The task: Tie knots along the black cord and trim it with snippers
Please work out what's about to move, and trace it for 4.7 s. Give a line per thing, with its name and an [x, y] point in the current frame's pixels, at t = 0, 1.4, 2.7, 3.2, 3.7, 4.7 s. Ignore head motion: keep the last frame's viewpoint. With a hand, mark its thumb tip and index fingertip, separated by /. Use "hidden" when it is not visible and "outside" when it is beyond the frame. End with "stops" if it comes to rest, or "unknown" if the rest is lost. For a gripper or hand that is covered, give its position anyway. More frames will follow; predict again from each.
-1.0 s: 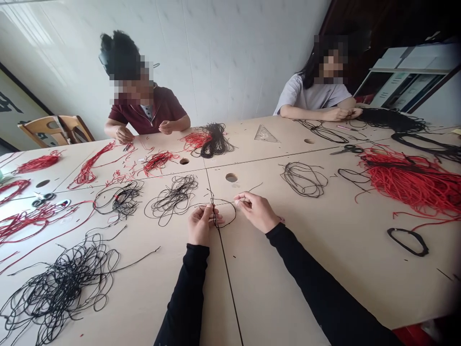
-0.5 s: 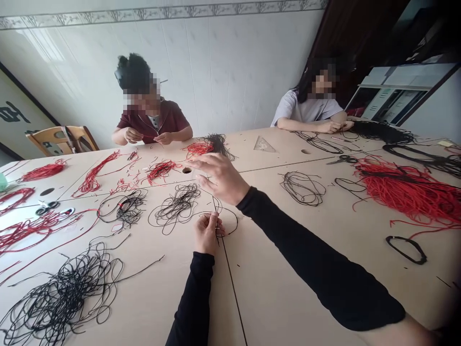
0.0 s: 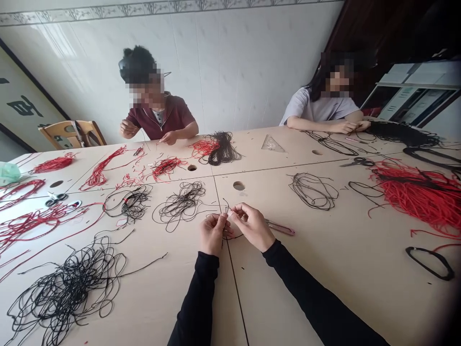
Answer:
left hand: [228, 212]/[226, 221] [229, 212]/[226, 220] [229, 214]/[226, 219] [236, 217]/[233, 221] stops

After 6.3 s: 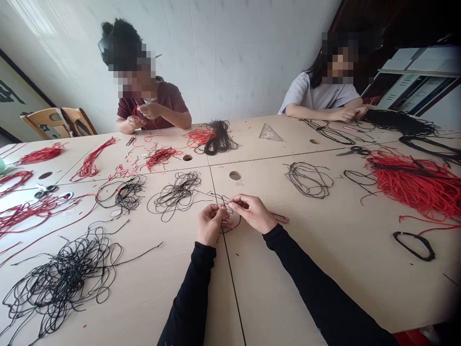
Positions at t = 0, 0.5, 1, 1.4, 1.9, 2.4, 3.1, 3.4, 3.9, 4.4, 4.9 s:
thin black knotted cord: [225, 209] [226, 210] [226, 209] [226, 207] [220, 206] [219, 206] [222, 209] [221, 209] [221, 206] [218, 201] [222, 200]
left hand: [229, 205]/[224, 208] [229, 205]/[225, 208] [227, 204]/[224, 207] [226, 205]/[224, 207] [222, 203]/[220, 205] [219, 202]/[217, 204] [216, 201]/[225, 204] [215, 202]/[219, 201] [215, 203]/[211, 199] [206, 203]/[197, 200] [200, 202]/[193, 197]
right hand: [230, 203]/[228, 206] [229, 202]/[226, 203] [230, 201]/[228, 203] [230, 202]/[229, 204] [226, 204]/[226, 209] [225, 209]/[225, 206] [228, 204]/[227, 205] [228, 205]/[227, 208] [229, 204]/[225, 205] [235, 196]/[234, 201] [240, 191]/[241, 195]

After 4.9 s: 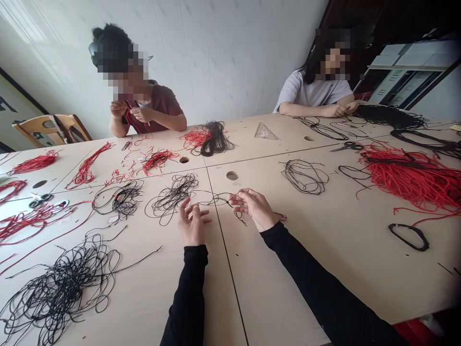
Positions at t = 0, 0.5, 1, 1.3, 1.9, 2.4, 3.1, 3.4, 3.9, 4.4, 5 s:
left hand: [198, 204]/[191, 200] [224, 207]/[225, 207] [222, 206]/[223, 208] [220, 206]/[221, 210] [212, 204]/[214, 205] [218, 204]/[218, 207] [227, 206]/[225, 212] [227, 206]/[225, 213] [215, 203]/[217, 208] [203, 200]/[206, 204] [178, 203]/[176, 202]
right hand: [237, 191]/[238, 196] [235, 194]/[235, 195] [226, 204]/[225, 204] [227, 203]/[228, 208] [229, 200]/[229, 205] [223, 204]/[223, 209] [223, 204]/[223, 206] [227, 200]/[227, 205] [224, 205]/[223, 209] [226, 202]/[225, 207] [230, 197]/[231, 201]

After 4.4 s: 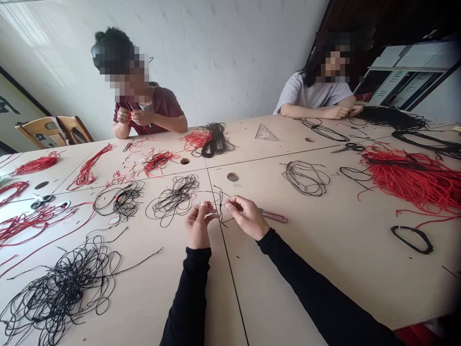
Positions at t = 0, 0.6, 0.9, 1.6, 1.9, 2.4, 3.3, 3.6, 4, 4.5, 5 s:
left hand: [204, 202]/[207, 206] [179, 205]/[177, 203] [173, 207]/[144, 199] [214, 205]/[214, 210] [216, 205]/[218, 209] [225, 208]/[224, 213] [215, 205]/[217, 211] [214, 204]/[215, 209] [210, 204]/[208, 211] [223, 211]/[224, 216] [215, 208]/[213, 216]
right hand: [227, 204]/[226, 209] [231, 199]/[232, 203] [231, 198]/[231, 202] [223, 209]/[221, 212] [223, 208]/[221, 211] [225, 204]/[223, 208] [224, 208]/[222, 213] [224, 208]/[222, 212] [232, 201]/[232, 206] [222, 209]/[218, 211] [248, 187]/[247, 193]

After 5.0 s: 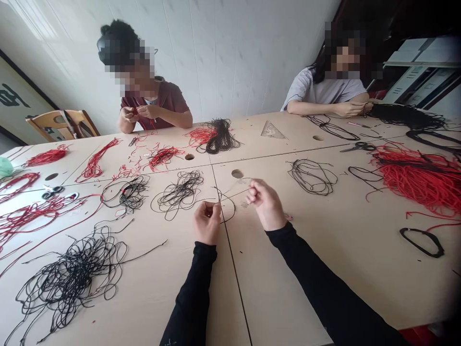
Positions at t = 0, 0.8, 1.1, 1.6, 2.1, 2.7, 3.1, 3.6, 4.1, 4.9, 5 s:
left hand: [219, 203]/[217, 211] [220, 201]/[220, 206] [223, 201]/[223, 205] [223, 202]/[222, 206] [220, 201]/[217, 206] [220, 201]/[217, 206] [219, 200]/[217, 204] [221, 201]/[219, 206] [222, 201]/[213, 200] [224, 201]/[219, 199] [225, 202]/[220, 199]
right hand: [253, 183]/[251, 189] [231, 200]/[229, 203] [230, 201]/[229, 205] [230, 204]/[228, 207] [227, 206]/[224, 207] [224, 208]/[221, 204] [223, 208]/[221, 205] [228, 201]/[225, 202] stops

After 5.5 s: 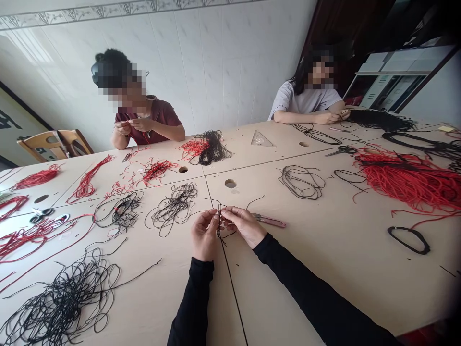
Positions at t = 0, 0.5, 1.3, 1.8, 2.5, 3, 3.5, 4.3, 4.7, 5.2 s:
left hand: [219, 215]/[217, 212] [221, 216]/[218, 215] [203, 211]/[205, 213] [196, 211]/[197, 215] [199, 210]/[199, 215] [199, 212]/[196, 211] [214, 212]/[218, 214] [213, 213]/[213, 220] [217, 214]/[217, 218] [205, 212]/[206, 215]

